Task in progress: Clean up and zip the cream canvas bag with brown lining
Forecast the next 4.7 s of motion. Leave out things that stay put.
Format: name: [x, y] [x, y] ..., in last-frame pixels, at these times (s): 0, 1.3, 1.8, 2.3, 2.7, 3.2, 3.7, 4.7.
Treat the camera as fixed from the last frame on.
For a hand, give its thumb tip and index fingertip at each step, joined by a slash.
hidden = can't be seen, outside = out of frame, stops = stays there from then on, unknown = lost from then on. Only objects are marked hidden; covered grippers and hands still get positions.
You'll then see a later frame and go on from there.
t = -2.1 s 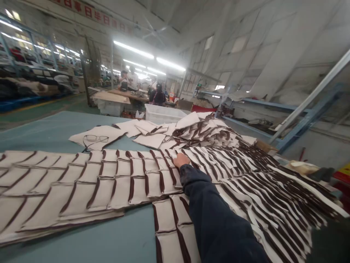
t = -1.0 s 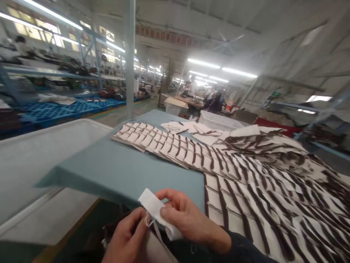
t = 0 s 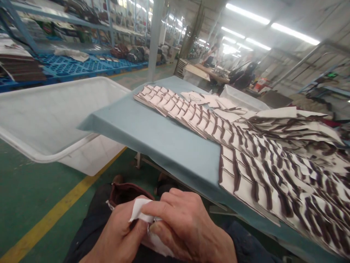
cream canvas bag with brown lining: [143, 228] [154, 224] [149, 220] [144, 217] [141, 215] [146, 215] [155, 219] [161, 243]
white fabric strip: [142, 212] [200, 245] [163, 225] [159, 219] [157, 218] [156, 219] [164, 224] [154, 238]
left hand: [147, 209]/[150, 229] [162, 197]/[152, 220] unknown
right hand: [145, 222]/[140, 216] [185, 227]/[189, 231] [157, 210]/[159, 216] [157, 203]/[154, 208] [157, 201]/[152, 207] [152, 207]/[156, 211] [153, 214]/[162, 212] [159, 202]/[161, 207]

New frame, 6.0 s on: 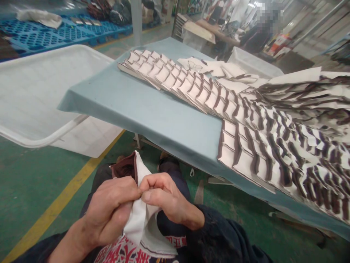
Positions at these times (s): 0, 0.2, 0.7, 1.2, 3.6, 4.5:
cream canvas bag with brown lining: [144, 208] [147, 214] [144, 217] [151, 229] [144, 241] [151, 217]
white fabric strip: [136, 221] [141, 221] [140, 232] [140, 240] outside [185, 203]
left hand: [127, 196]/[143, 197] [131, 194]/[143, 194] [131, 197]/[118, 217] [145, 199]/[122, 226] [151, 229]/[139, 235] unknown
right hand: [133, 205]/[146, 202] [145, 204]/[150, 203] [150, 204]/[149, 210] [146, 212]/[148, 215] [129, 227]/[136, 212] [175, 163]/[189, 176]

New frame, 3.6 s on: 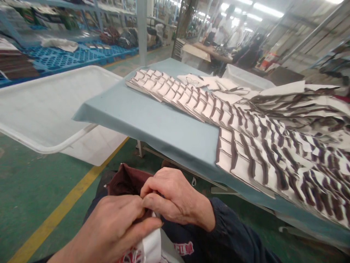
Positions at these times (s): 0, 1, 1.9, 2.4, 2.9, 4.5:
cream canvas bag with brown lining: [149, 226] [154, 209] [152, 213] [150, 212] [148, 214] [145, 219]
white fabric strip: [151, 246] [184, 197] hidden hidden hidden hidden
right hand: [137, 209]/[141, 205] [175, 161]/[188, 175] [143, 197]/[152, 186] [150, 179]/[149, 186] [150, 180]/[152, 187] [134, 199]/[146, 191]

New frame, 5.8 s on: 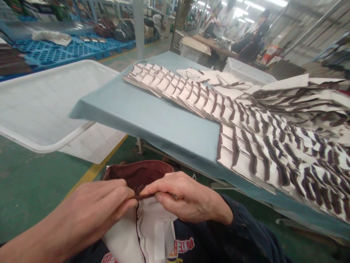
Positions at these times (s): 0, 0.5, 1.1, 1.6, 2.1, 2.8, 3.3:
cream canvas bag with brown lining: [140, 219] [135, 229] [142, 222] [143, 215] [125, 216] [135, 215] [136, 216]
white fabric strip: [162, 237] [161, 248] hidden hidden hidden hidden hidden
right hand: [154, 195]/[136, 200] [119, 210]/[151, 204] [137, 202]/[162, 200] [170, 166]/[179, 177] [134, 200]/[147, 178] [144, 181]/[150, 181] [149, 176]/[147, 172]

